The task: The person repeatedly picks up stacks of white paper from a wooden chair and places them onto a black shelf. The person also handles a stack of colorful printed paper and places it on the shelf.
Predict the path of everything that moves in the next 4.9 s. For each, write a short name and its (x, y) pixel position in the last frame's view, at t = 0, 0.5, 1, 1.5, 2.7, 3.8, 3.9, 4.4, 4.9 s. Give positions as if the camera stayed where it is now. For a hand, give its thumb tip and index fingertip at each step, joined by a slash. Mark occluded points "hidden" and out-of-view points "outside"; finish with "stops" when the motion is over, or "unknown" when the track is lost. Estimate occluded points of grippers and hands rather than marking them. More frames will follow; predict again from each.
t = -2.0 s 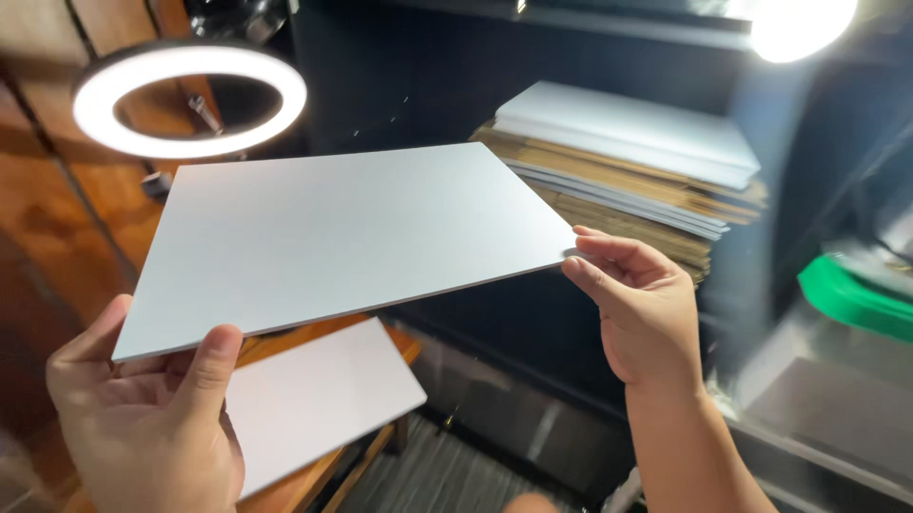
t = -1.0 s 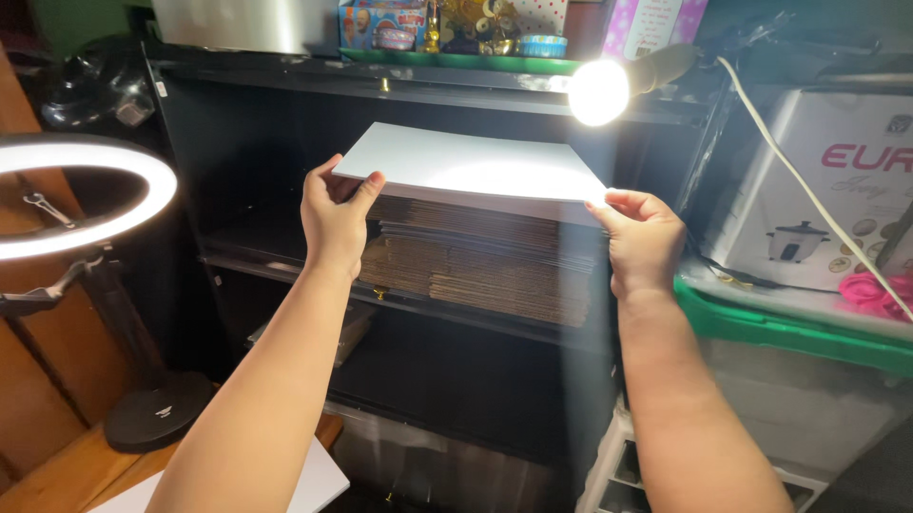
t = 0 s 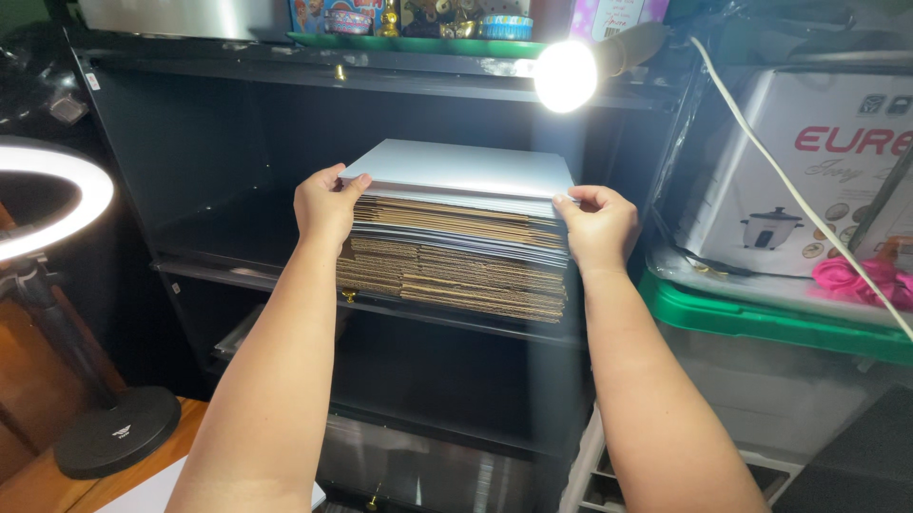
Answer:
white paper board: (150, 496) (150, 496) (150, 496) (150, 496) (150, 496) outside outside outside outside
left hand: (368, 173)/(342, 168) (355, 176)/(340, 171) (353, 177)/(341, 170) (322, 251)/(303, 237) outside outside outside outside outside
right hand: (559, 200)/(573, 192) (559, 199)/(571, 191) (561, 201)/(570, 193) (515, 234)/(516, 234) outside/(322, 479) outside/(318, 491) outside/(318, 492) outside/(316, 499) (335, 489)/(341, 476)

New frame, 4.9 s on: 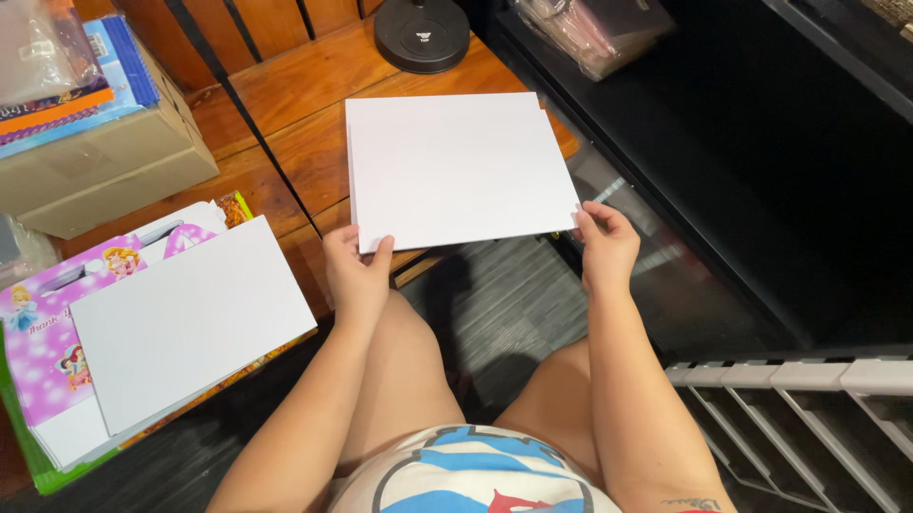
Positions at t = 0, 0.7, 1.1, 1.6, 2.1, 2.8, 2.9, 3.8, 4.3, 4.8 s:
white paper board: (456, 171) (459, 174) (477, 149) outside hidden outside outside outside outside outside
left hand: (388, 239)/(350, 228) (393, 249)/(349, 218) (388, 231)/(330, 192) (373, 149)/(305, 63) outside outside outside outside outside outside
right hand: (578, 211)/(587, 204) (554, 234)/(578, 208) (583, 212)/(615, 184) (838, 192)/outside outside outside outside outside outside outside

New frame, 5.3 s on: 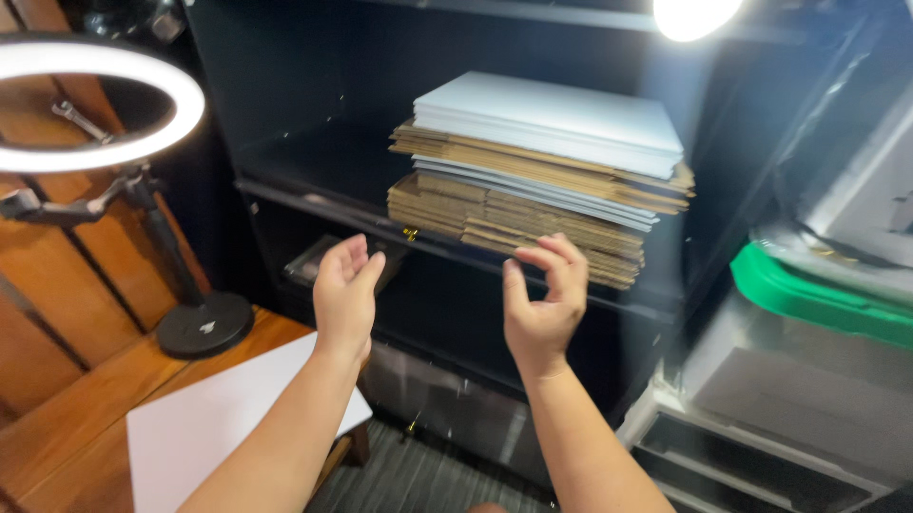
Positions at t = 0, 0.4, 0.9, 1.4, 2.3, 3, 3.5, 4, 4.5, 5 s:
white paper board: (228, 425) (228, 425) (228, 425) (228, 425) (233, 419) (242, 441) (242, 445) (243, 441) (232, 397) (320, 263)
left hand: (382, 256)/(361, 240) (234, 438)/(213, 429) outside outside outside outside outside outside outside/(61, 511) (189, 373)/(75, 331)
right hand: (511, 261)/(520, 255) (398, 349)/(400, 344) (360, 432)/(373, 398) (362, 430)/(371, 402) (359, 429)/(365, 415) (383, 439)/(391, 418) (371, 460)/(383, 418) (375, 446)/(386, 421) (411, 397)/(426, 368) (562, 292)/(614, 254)

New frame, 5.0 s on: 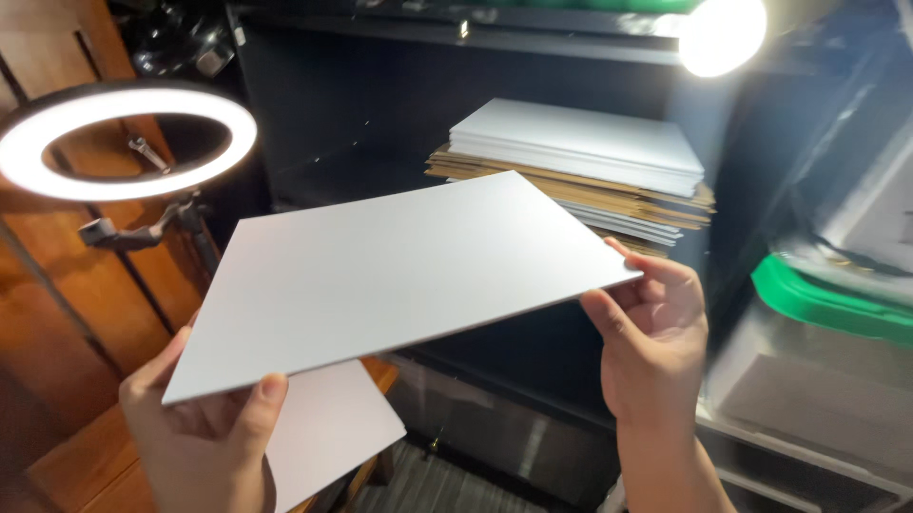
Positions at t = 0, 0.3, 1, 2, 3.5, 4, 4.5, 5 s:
white paper board: (399, 278) (491, 178) (559, 131) (565, 132) (560, 163) stops
white paper board: (328, 427) (328, 427) (328, 427) (328, 427) (328, 427) (328, 427) (328, 427) (184, 470)
left hand: (274, 380)/(178, 345) (370, 239)/(304, 204) (473, 146)/(434, 126) (482, 134)/(443, 124) (411, 310)/(381, 287) outside outside outside
right hand: (592, 300)/(635, 266) (668, 221)/(718, 203) (657, 173)/(703, 169) (655, 163)/(686, 158) (626, 264)/(638, 256) (431, 392)/(430, 384) (386, 461)/(398, 420) (386, 451)/(396, 424)

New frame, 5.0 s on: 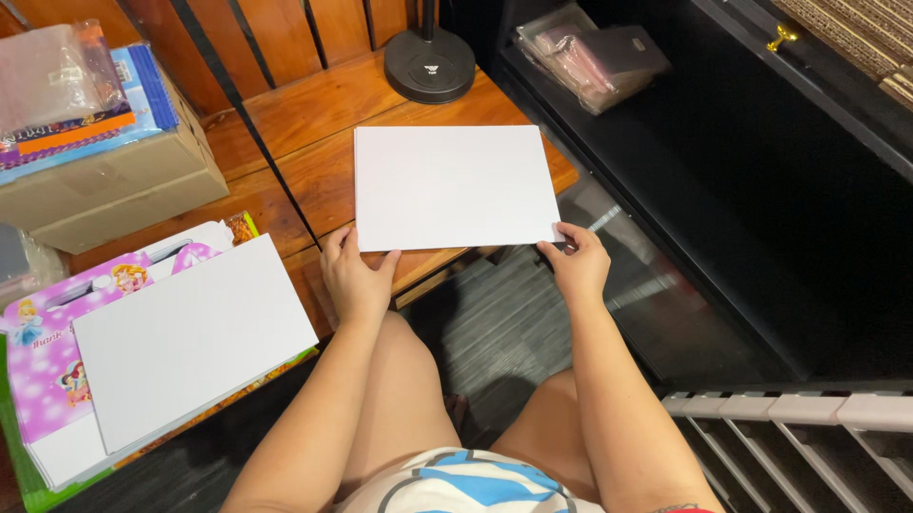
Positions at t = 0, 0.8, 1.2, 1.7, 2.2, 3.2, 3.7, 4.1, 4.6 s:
white paper board: (454, 185) (457, 187) (462, 195) (474, 208) (474, 209) (562, 166) outside outside outside
left hand: (396, 255)/(353, 230) (397, 255)/(356, 232) (378, 249)/(350, 238) (403, 261)/(355, 230) (412, 263)/(356, 228) (403, 264)/(328, 207) (587, 119)/outside outside outside
right hand: (538, 246)/(559, 226) (540, 248)/(564, 226) (563, 237)/(573, 229) (568, 245)/(588, 225) (559, 253)/(585, 228) (702, 244)/(756, 219) outside outside outside

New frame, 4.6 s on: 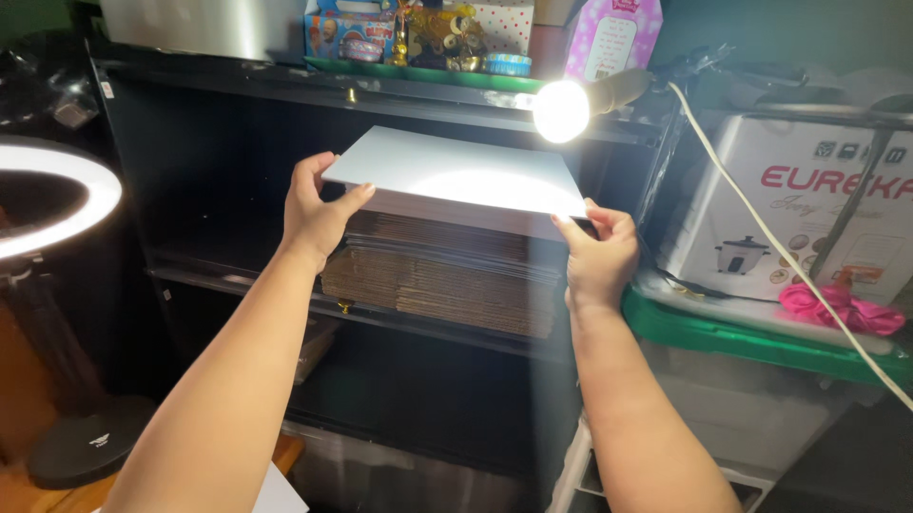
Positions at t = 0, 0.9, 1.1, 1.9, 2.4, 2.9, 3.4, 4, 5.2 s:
white paper board: (459, 168) (459, 178) (458, 179) (459, 182) (460, 182) (462, 187) (462, 187) hidden hidden
white paper board: (281, 494) (281, 494) (281, 494) (281, 494) (281, 494) (281, 494) (281, 494) (281, 494) outside
left hand: (374, 187)/(331, 159) (376, 180)/(345, 167) (377, 182)/(349, 171) (376, 186)/(353, 174) (362, 185)/(340, 170) (275, 379)/(254, 367) outside outside outside
right hand: (554, 214)/(589, 213) (541, 205)/(562, 197) (540, 207)/(563, 198) (549, 213)/(565, 207) (553, 211)/(571, 202) (433, 309)/(440, 306) (310, 475)/(307, 450) outside/(302, 496) outside/(294, 502)

